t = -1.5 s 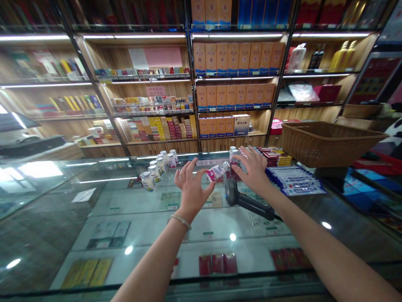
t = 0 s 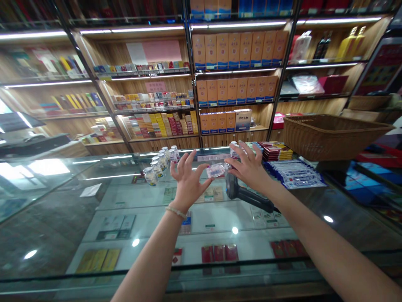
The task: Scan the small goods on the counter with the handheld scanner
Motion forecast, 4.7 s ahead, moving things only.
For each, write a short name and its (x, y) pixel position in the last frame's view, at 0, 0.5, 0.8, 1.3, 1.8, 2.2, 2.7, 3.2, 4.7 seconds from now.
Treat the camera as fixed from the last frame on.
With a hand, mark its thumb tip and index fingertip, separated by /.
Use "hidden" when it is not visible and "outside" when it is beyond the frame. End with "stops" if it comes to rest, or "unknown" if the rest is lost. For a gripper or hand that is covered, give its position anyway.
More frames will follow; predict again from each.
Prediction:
black handheld barcode scanner: (244, 192) (244, 192) (237, 191) (240, 172) (244, 178) (237, 189) (238, 188) (239, 184) (246, 189)
small white and pink gum bottle: (217, 170) (215, 169) (215, 169) (206, 166) (207, 166) (208, 167) (209, 167) (209, 167) (213, 167)
left hand: (212, 177)/(207, 169) (210, 177)/(206, 168) (209, 178)/(205, 168) (203, 175)/(198, 167) (203, 174)/(197, 166) (203, 174)/(199, 167) (205, 176)/(200, 167) (205, 176)/(201, 167) (207, 175)/(204, 167)
right hand: (231, 170)/(225, 162) (231, 198)/(239, 170) (236, 200)/(240, 186) (242, 181)/(242, 172) (242, 190)/(237, 182) (235, 203)/(230, 190) (237, 203)/(231, 187) (241, 196)/(240, 180) (243, 169)/(247, 160)

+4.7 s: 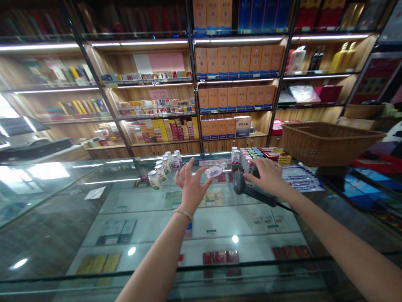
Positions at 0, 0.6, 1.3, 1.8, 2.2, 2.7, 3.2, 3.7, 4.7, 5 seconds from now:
small white and pink gum bottle: (215, 170) (214, 170) (220, 171) (216, 171) (211, 167) (203, 166) (175, 182) (174, 187) (174, 181) (174, 176)
left hand: (210, 178)/(207, 170) (209, 177)/(206, 169) (221, 183)/(214, 175) (215, 180)/(211, 176) (209, 177)/(205, 175) (202, 176)/(198, 174) (173, 193)/(171, 193) (172, 197)/(171, 195) (167, 186)/(170, 177) (165, 180)/(170, 172)
right hand: (245, 173)/(248, 164) (220, 160)/(223, 167) (221, 163)/(219, 159) (216, 162)/(215, 154) (209, 165)/(215, 167) (202, 165)/(207, 166) (177, 185)/(181, 185) (177, 191)/(181, 183) (182, 187)/(178, 173) (182, 181)/(178, 169)

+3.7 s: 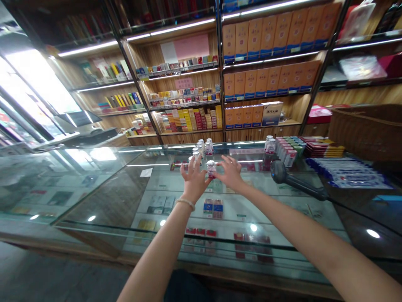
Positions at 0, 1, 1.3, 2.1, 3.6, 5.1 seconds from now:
small white and pink gum bottle: (211, 169) (210, 164) (209, 160) (207, 153) (207, 151) hidden
left hand: (210, 179)/(208, 176) (204, 168)/(207, 160) (202, 163)/(206, 156) (200, 155)/(205, 149) (205, 152)/(206, 147) (219, 145)/(217, 131)
right hand: (214, 173)/(216, 166) (216, 170)/(213, 158) (216, 165)/(211, 154) (213, 159)/(210, 148) (213, 157)/(209, 146) (229, 150)/(227, 136)

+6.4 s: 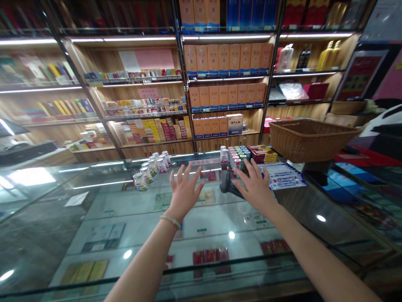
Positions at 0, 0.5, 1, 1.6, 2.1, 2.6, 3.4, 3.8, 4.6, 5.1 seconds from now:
small white and pink gum bottle: (224, 155) (224, 155) (224, 155) (224, 155) (223, 155) (218, 161) (210, 174) (213, 176) (213, 177) (215, 178)
left hand: (201, 182)/(201, 168) (202, 182)/(202, 169) (204, 184)/(204, 173) (204, 185)/(206, 174) (204, 185)/(205, 174) (208, 186)/(205, 173) (210, 185)/(202, 176) (211, 185)/(205, 175) (211, 185)/(208, 175) (211, 186)/(209, 174)
right hand: (236, 180)/(234, 170) (234, 177)/(234, 167) (222, 156)/(224, 148) (221, 157)/(222, 147) (223, 154)/(221, 152) (218, 156)/(218, 151) (214, 161)/(218, 166) (219, 165)/(222, 171) (222, 173)/(223, 161) (222, 182)/(218, 173)

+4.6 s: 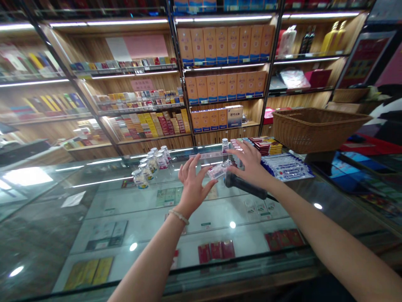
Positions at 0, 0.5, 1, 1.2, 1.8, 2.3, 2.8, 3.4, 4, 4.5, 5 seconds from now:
black handheld barcode scanner: (242, 184) (242, 184) (242, 184) (242, 184) (242, 184) (236, 174) (235, 176) (229, 188) (230, 186) (236, 179) (235, 183)
small white and pink gum bottle: (217, 171) (219, 172) (218, 174) (217, 173) (214, 171) (209, 170) stops
left hand: (215, 179)/(211, 169) (215, 181)/(212, 168) (214, 183)/(211, 171) (212, 181)/(210, 170) (206, 179)/(206, 170) (203, 178)/(201, 169) stops
right hand: (227, 166)/(226, 154) (227, 176)/(222, 166) (226, 179)/(221, 168) (225, 177)/(221, 162) (227, 190)/(236, 172) (240, 183)/(239, 174) (235, 189)/(232, 179) (230, 200)/(228, 190) (231, 199)/(230, 183) (240, 188)/(238, 177) (241, 191)/(237, 180)

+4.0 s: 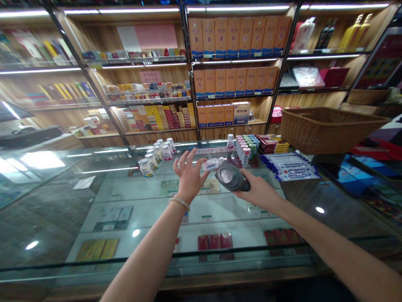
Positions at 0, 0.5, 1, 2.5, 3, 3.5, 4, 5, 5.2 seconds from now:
black handheld barcode scanner: (234, 179) (241, 173) (240, 177) (240, 185) stops
left hand: (207, 171)/(206, 163) (206, 171)/(205, 162) (206, 171)/(205, 162) (206, 168)/(204, 159) (206, 168)/(204, 160) (214, 171)/(204, 154) (214, 173)/(209, 162) (210, 168)/(205, 165) (209, 168)/(206, 164)
right hand: (233, 193)/(233, 177) (243, 182)/(242, 172) (243, 186)/(240, 175) (227, 162)/(232, 158) (219, 151)/(222, 158) (218, 149)/(220, 152) (219, 156)/(217, 153) (210, 157)/(213, 160) (212, 157)/(213, 159)

